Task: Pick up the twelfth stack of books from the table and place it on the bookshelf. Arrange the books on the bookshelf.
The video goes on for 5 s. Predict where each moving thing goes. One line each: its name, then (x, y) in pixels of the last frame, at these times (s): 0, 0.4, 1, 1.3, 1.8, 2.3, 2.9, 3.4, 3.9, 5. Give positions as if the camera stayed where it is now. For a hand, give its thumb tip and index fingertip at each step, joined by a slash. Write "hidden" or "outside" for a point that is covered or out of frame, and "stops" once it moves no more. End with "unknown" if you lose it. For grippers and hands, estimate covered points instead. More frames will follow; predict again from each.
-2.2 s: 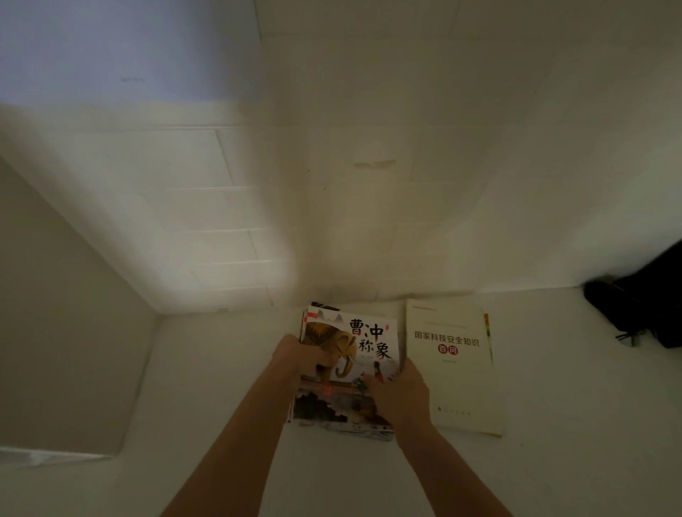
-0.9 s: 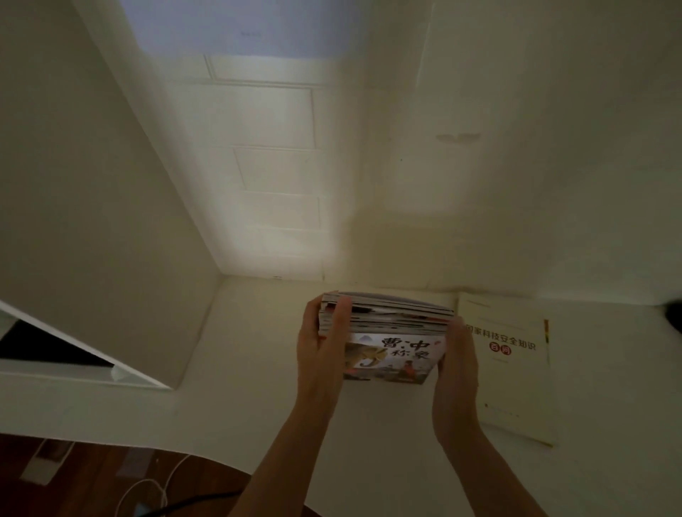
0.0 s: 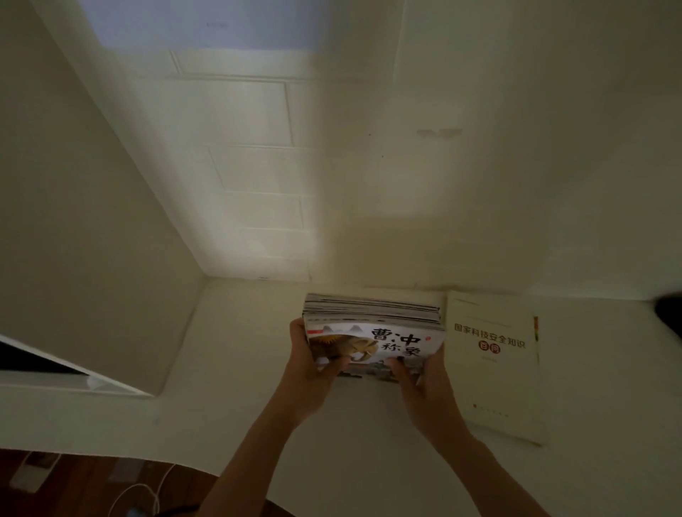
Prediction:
stack of thin picture books with elephant cover: (373, 338) (431, 367) (497, 375) (510, 387) (520, 390) (527, 370) hidden hidden hidden hidden
cream book paired with yellow book: (493, 365) (493, 365) (493, 365) (518, 304) (532, 339) (567, 274) hidden hidden hidden hidden
left hand: (339, 358)/(323, 323) (413, 366)/(403, 357) (484, 368)/(445, 348) (507, 388)/(472, 343) (471, 398)/(467, 339) (503, 374)/(485, 324) unknown
right hand: (394, 360)/(410, 335) (452, 365)/(457, 358) (518, 381)/(530, 379) (533, 397)/(547, 381) (533, 412)/(544, 383) (557, 398)/(569, 371) unknown

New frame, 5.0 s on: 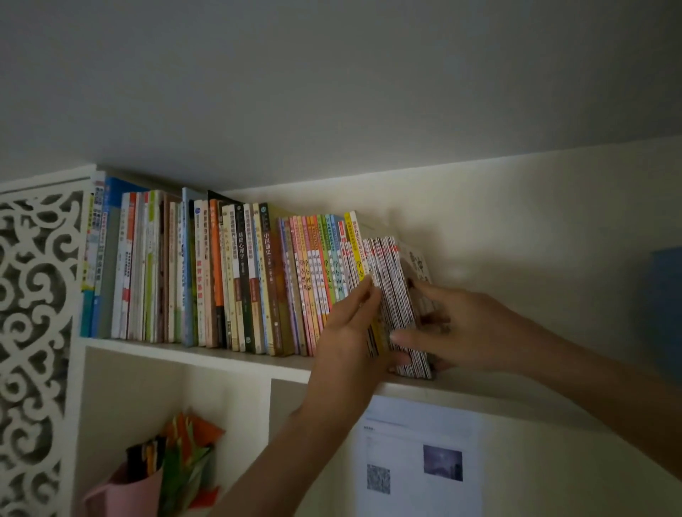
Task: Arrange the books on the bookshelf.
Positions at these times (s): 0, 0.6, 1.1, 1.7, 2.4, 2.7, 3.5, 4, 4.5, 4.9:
stack of thin picture books with elephant cover: (401, 307) (405, 305) (403, 304) (401, 309) (405, 306) (408, 306) (401, 311) (405, 308) (421, 305) (430, 306)
cream book paired with yellow book: (361, 267) (360, 258) (370, 286) (373, 304) (359, 274) (360, 272) (258, 264) (285, 275) (339, 277) (331, 274)
left hand: (402, 358)/(376, 284) (394, 353)/(389, 275) (386, 337)/(382, 278) (367, 217)/(351, 235) (377, 303)/(358, 284) (365, 298)/(355, 286) (229, 272)/(217, 238) (251, 284)/(241, 245) (313, 286)/(298, 244) (310, 285)/(295, 238)
right hand: (390, 342)/(381, 279) (389, 328)/(402, 254) (394, 338)/(402, 260) (366, 276)/(368, 240) (370, 270)/(374, 237) (373, 268)/(375, 238) (336, 271)/(346, 236) (364, 270)/(369, 238) (388, 267)/(392, 232) (401, 264)/(405, 234)

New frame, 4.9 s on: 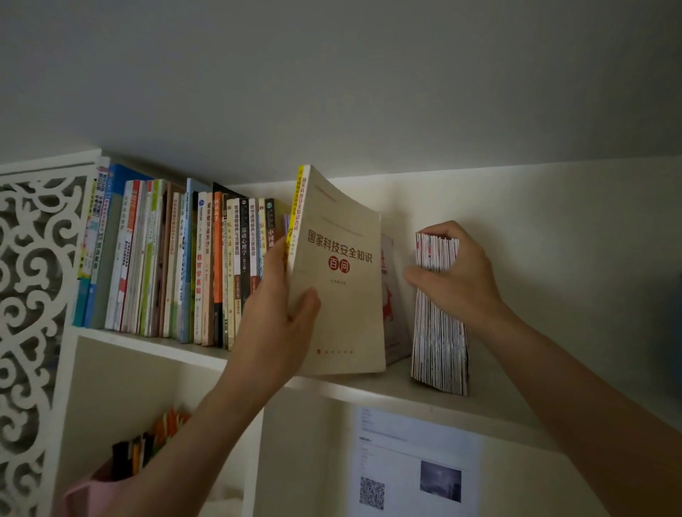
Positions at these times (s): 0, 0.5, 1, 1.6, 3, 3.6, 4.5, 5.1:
stack of thin picture books with elephant cover: (439, 317) (437, 318) (425, 320) (431, 320) (410, 314) stops
cream book paired with yellow book: (337, 277) (372, 276) (372, 299) stops
thin picture book with red sedan chair cover: hidden hidden (362, 318) (300, 280) (372, 312) (362, 310) hidden hidden
white book with red deer: (394, 298) (394, 298) (394, 298) (394, 298) (394, 298) (394, 298) (394, 298) (346, 280)
left hand: (314, 287)/(301, 237) (385, 290)/(370, 268) (377, 283)/(363, 265) (263, 246)/(263, 241) (390, 335)/(363, 253) (386, 337)/(370, 242) (348, 252)/(341, 217) (358, 265)/(335, 230)
right hand: (410, 271)/(416, 239) (406, 266)/(412, 238) (382, 261)/(391, 239) (397, 262)/(401, 241) (405, 364)/(401, 267) (372, 272)/(373, 229) (350, 247)/(348, 204) (361, 243)/(358, 203)

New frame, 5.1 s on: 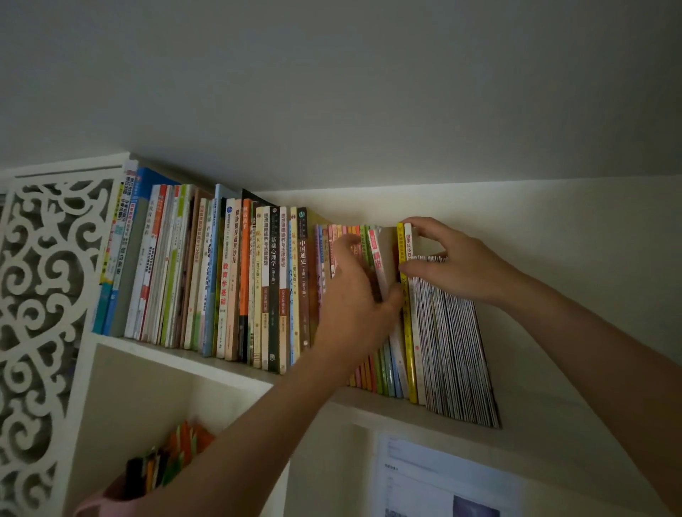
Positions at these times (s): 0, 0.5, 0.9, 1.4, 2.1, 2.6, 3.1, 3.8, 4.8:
stack of thin picture books with elephant cover: (453, 341) (457, 343) (477, 341) (468, 346) (441, 335) (442, 336) (453, 346) stops
white book with red deer: (386, 298) (344, 235) (411, 235) (418, 320) (405, 314) (405, 324) stops
left hand: (399, 282)/(374, 243) (313, 191)/(299, 192) (388, 197)/(374, 198) (432, 308)/(404, 269) (420, 366)/(398, 262) (421, 371)/(395, 269) (388, 366)/(376, 274) (313, 333)/(310, 264) (302, 234)/(288, 199)
right hand: (401, 258)/(397, 215) (405, 253)/(395, 245) (457, 253)/(459, 259) (420, 254)/(425, 226) (441, 414)/(443, 289) (408, 335)/(424, 254) (372, 255)/(373, 218) (316, 254)/(335, 206) (301, 252)/(312, 216)

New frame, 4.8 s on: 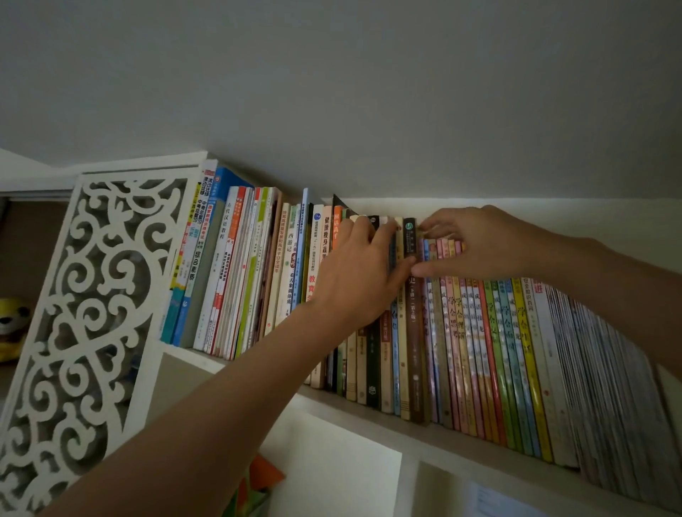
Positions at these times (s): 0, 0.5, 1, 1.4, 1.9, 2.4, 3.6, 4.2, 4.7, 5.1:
light blue illustrated book: (395, 330) (395, 327) (384, 308) (363, 280) (389, 249) (384, 283) (406, 257) (432, 242) (425, 304) (424, 328)
left hand: (413, 249)/(392, 208) (405, 245)/(394, 214) (396, 268)/(366, 225) (359, 224)/(347, 205) (367, 184)/(355, 169) (382, 214)/(363, 205) (386, 279)/(372, 177) (412, 261)/(408, 164) (434, 311)/(410, 259) (442, 342)/(406, 270)
right hand: (411, 270)/(414, 229) (405, 272)/(399, 218) (405, 292)/(392, 223) (419, 290)/(414, 234) (425, 288)/(412, 237) (440, 295)/(426, 239) (412, 275)/(420, 250) (418, 279)/(427, 223) (418, 253)/(406, 203) (412, 283)/(419, 251)

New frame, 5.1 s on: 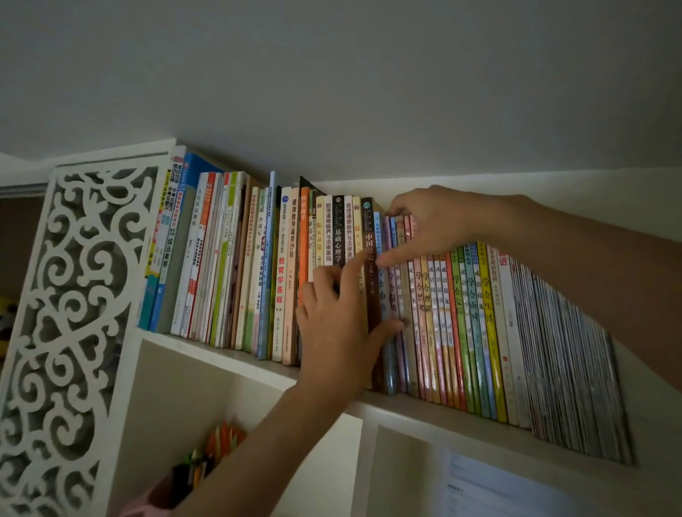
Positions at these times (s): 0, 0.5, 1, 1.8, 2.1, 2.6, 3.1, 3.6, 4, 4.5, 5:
thin dark magazine: (298, 267) (298, 267) (298, 267) (298, 267) (298, 267) (298, 267) (298, 267) (311, 278) (304, 275) (289, 235) (284, 274)
left hand: (404, 315)/(368, 247) (389, 322)/(372, 259) (414, 378)/(381, 285) (503, 385)/(447, 266) (407, 350)/(381, 271) (352, 353)/(349, 282) (300, 277)/(295, 234) (307, 178)/(306, 185) (289, 166)/(298, 187) (290, 235)/(289, 236) (280, 263)/(279, 265)
right hand: (375, 260)/(385, 229) (378, 265)/(397, 225) (390, 275)/(407, 238) (529, 348)/(505, 261) (430, 288)/(433, 197) (324, 259)/(323, 207) (295, 234)/(299, 196) (294, 227)/(300, 194) (289, 224)/(306, 203) (293, 222)/(308, 192) (294, 223)/(310, 196)

